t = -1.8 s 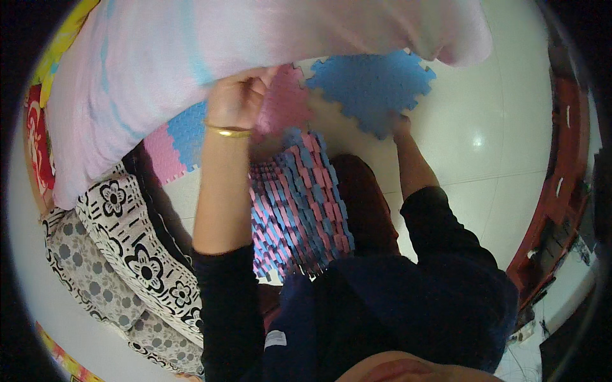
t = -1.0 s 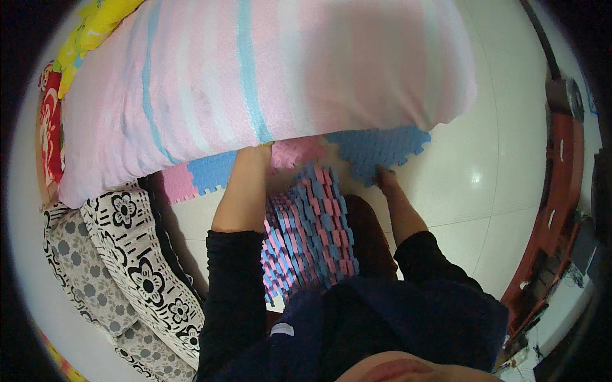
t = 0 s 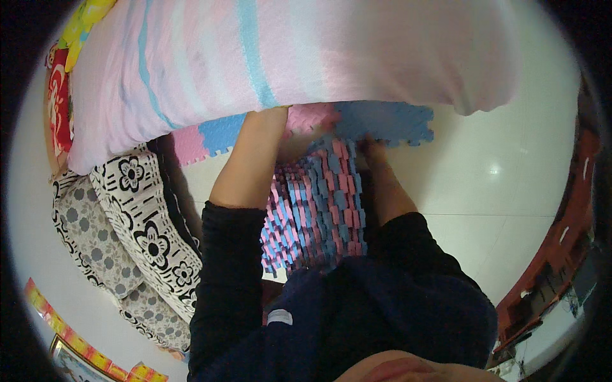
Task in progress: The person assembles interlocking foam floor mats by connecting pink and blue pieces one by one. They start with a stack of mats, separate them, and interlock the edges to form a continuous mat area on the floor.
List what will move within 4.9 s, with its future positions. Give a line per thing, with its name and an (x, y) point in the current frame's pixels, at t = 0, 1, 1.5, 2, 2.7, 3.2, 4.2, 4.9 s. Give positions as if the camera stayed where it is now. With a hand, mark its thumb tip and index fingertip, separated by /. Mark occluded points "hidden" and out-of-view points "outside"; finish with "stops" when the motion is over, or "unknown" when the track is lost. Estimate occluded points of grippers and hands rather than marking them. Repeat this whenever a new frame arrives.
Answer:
blue foam mat: (384, 120) (377, 107) (394, 102) (373, 101) (373, 115) (372, 109) (383, 99) (378, 97)
left hand: (252, 49)/(268, 36) (313, 137)/(319, 118) (326, 139)/(329, 125) (322, 140)/(322, 129) (333, 132)/(333, 120) (338, 130)/(337, 118) (337, 144)/(344, 116) (339, 139)/(337, 116)
right hand: (364, 134)/(364, 134) (379, 138)/(380, 146) (383, 134)/(398, 135) (349, 116)/(351, 96) (335, 121)/(333, 102) (337, 118)/(339, 100) (365, 41)/(375, 40) (371, 156)/(382, 142)

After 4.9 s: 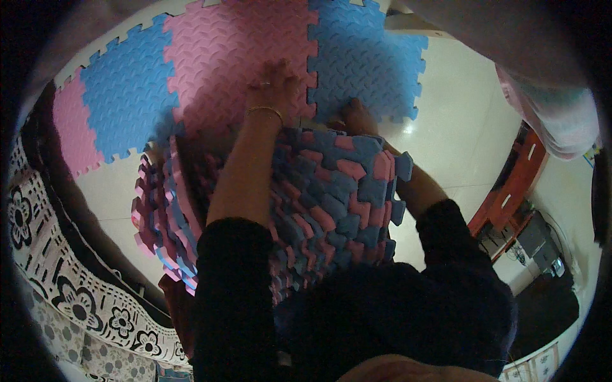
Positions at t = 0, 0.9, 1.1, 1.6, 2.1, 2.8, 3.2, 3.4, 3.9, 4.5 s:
stack of pink and blue foam mats: (296, 205) (267, 216) (273, 216) (286, 350) (250, 360) (251, 291) (243, 281) (234, 292) (244, 256) (258, 219)
pink foam mat: hidden hidden hidden (184, 290) (176, 270) (174, 263) (136, 263) (92, 234) (101, 212) (117, 184)
blue foam mat: hidden hidden hidden hidden hidden (234, 217) (220, 200) (212, 200) (227, 192) (249, 199)
left hand: (295, 108)/(294, 76) (165, 291)/(125, 272) (211, 307)/(171, 294) (220, 270)/(171, 244) (215, 262)/(175, 230) (201, 260)/(189, 228) (145, 260)/(133, 247) (90, 255)/(86, 252) (89, 237)/(86, 236) (98, 207)/(98, 204)
right hand: (332, 130)/(344, 113) (335, 106)/(342, 100) (328, 112)/(330, 105) (351, 243)/(357, 210) (333, 258)/(374, 230) (333, 234)/(379, 227) (341, 231)/(387, 222) (336, 228)/(383, 218) (344, 230)/(388, 220) (354, 244)/(391, 235)

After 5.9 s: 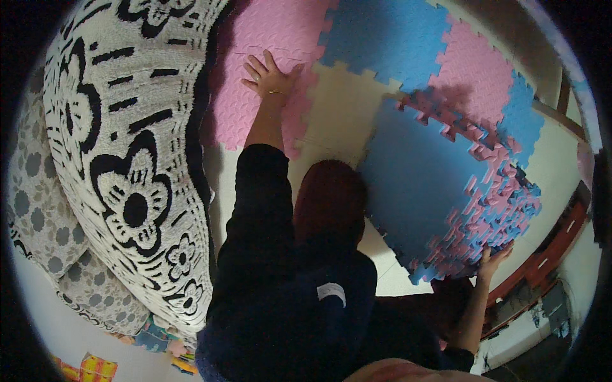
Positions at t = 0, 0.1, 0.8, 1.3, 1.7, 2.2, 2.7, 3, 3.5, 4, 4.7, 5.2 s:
stack of pink and blue foam mats: (454, 189) (450, 188) (452, 190) (448, 194) (458, 205) (455, 204) (465, 192) (460, 193) (459, 198) (469, 202) (457, 192) (446, 187)
pink foam mat: (260, 103) (256, 106) (255, 93) (257, 116) stops
blue foam mat: (416, 181) (412, 179) (412, 179) (404, 179) (417, 193) (412, 192) (406, 205) (332, 142) (329, 117) (335, 161) stops
pink foam mat: hidden hidden hidden hidden hidden hidden hidden (423, 250) (420, 226) (425, 307) (314, 190) (237, 151)
left hand: (300, 66)/(261, 50) (298, 64)/(261, 50) (284, 103)/(255, 92) (396, 134)/(372, 94) (437, 219)/(425, 167) (409, 236)/(399, 192) (396, 236)/(393, 204) (270, 159)/(253, 146) (278, 140)/(257, 124) (411, 250)/(414, 199) (258, 172)/(247, 167) (185, 186)/(188, 183)
right hand: (486, 243)/(512, 240) (486, 244)/(511, 241) (483, 240)/(511, 237) (483, 236)/(514, 234) (488, 228)/(519, 225) (485, 216)/(514, 213) (483, 216)/(513, 209) (487, 223)/(518, 216) (486, 232)/(520, 226) (485, 232)/(519, 227) (487, 229)/(519, 222) (482, 225)/(514, 217)

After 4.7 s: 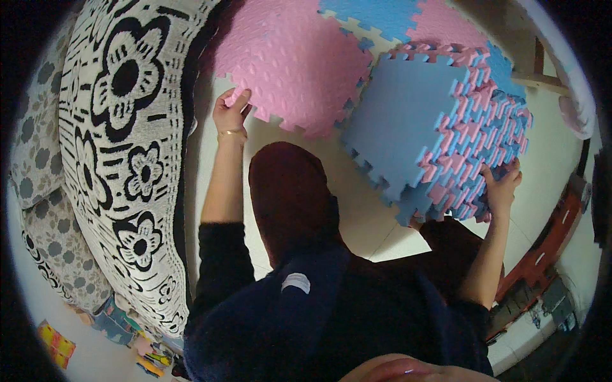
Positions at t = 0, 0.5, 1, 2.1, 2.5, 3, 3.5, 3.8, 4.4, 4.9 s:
stack of pink and blue foam mats: (445, 134) (433, 129) (443, 126) (462, 143) (452, 141) (454, 138) (447, 133) (447, 132) (450, 138) (453, 145)
pink foam mat: (296, 67) (230, 92) (240, 92) (227, 97) stops
blue foam mat: (402, 115) (392, 114) (397, 112) (404, 114) (301, 109) (308, 119) stops
pink foam mat: hidden hidden hidden hidden (414, 114) (410, 141) (383, 140) (277, 135) (221, 160) (214, 164)
left hand: (247, 90)/(237, 89) (173, 127)/(176, 127) (298, 106)/(291, 83) (374, 149)/(379, 129) (284, 148)/(284, 149) (375, 138)/(383, 114) (357, 122)/(362, 101) (245, 145)/(251, 128) (197, 194)/(200, 177) (199, 204)/(193, 191)
right hand: (484, 166)/(516, 159) (478, 162)/(509, 152) (483, 160)/(515, 154) (495, 171)/(515, 161) stops

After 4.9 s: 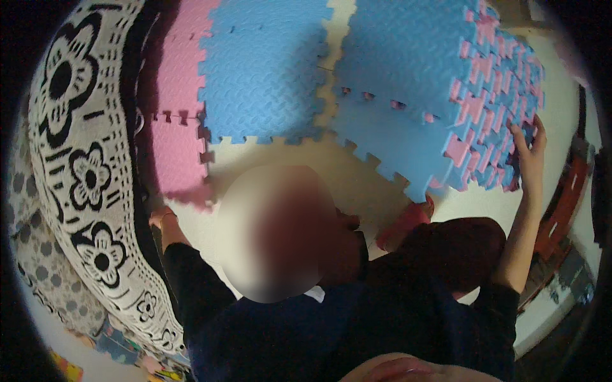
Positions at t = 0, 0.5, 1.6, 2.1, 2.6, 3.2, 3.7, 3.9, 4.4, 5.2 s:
stack of pink and blue foam mats: (454, 100) (458, 98) (454, 99) (471, 109) (449, 102) (466, 103) (457, 111) (448, 100) (467, 101) (528, 166)
blue foam mat: (404, 53) (404, 54) (251, 93) stops
pink foam mat: hidden hidden (409, 50) (281, 78) (181, 204) (185, 197) stops
blue foam mat: hidden hidden hidden (448, 104) (421, 98) (410, 92) (253, 141) (245, 149) stops
pink foam mat: hidden hidden hidden hidden hidden hidden (422, 95) (408, 90) (435, 93) (533, 140)
left hand: (168, 208)/(161, 195) (373, 104)/(388, 71) (330, 119)/(338, 87) (252, 108)/(254, 82) (204, 217)/(186, 217) (363, 133)/(387, 114) (246, 194)/(238, 185) (215, 218)/(202, 222) (437, 85)/(425, 60) (498, 125)/(498, 103)
right hand: (515, 126)/(534, 117) (512, 122)/(528, 115) (516, 120)/(535, 117) (523, 124)/(538, 119) (521, 125)/(535, 122) (515, 119)/(535, 115) (521, 128)/(539, 123) (518, 119)/(539, 113) (520, 143)/(504, 126) (550, 180)/(567, 177)

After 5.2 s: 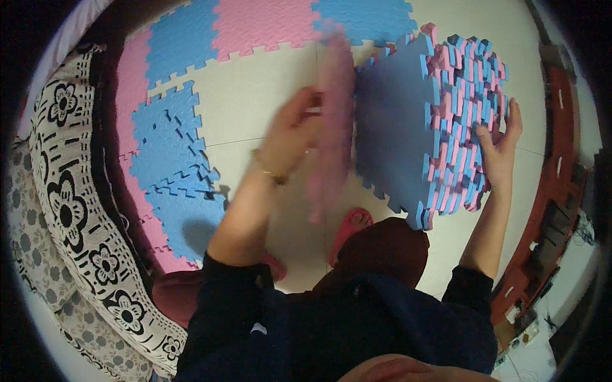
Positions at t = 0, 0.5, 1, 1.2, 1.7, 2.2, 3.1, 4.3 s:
stack of pink and blue foam mats: (438, 124) (424, 126) (451, 133) (472, 142) (469, 138) (470, 134) (472, 137) (468, 146)
pink foam mat: (332, 119) (283, 115) stops
blue foam mat: (392, 129) (373, 130) (414, 123) (437, 133) (340, 103) (355, 100) (349, 104) hidden
pink foam mat: hidden hidden hidden (475, 165) (452, 129) (452, 126) (408, 111) (247, 181)
blue foam mat: hidden hidden hidden hidden hidden hidden (419, 126) (360, 110)
left hand: (322, 122)/(325, 91) (316, 124)/(299, 93) (431, 161)/(419, 109) (455, 170)/(457, 121) (295, 92)/(289, 69) (312, 90)/(304, 69) (402, 142)/(398, 113) (326, 175)/(330, 151)
right hand: (480, 123)/(512, 100) (460, 127)/(481, 94) (480, 144)/(502, 108) (496, 152)/(526, 126) (502, 155)/(526, 140) (496, 153)/(519, 125) (485, 145)/(511, 122) (491, 148)/(512, 122)

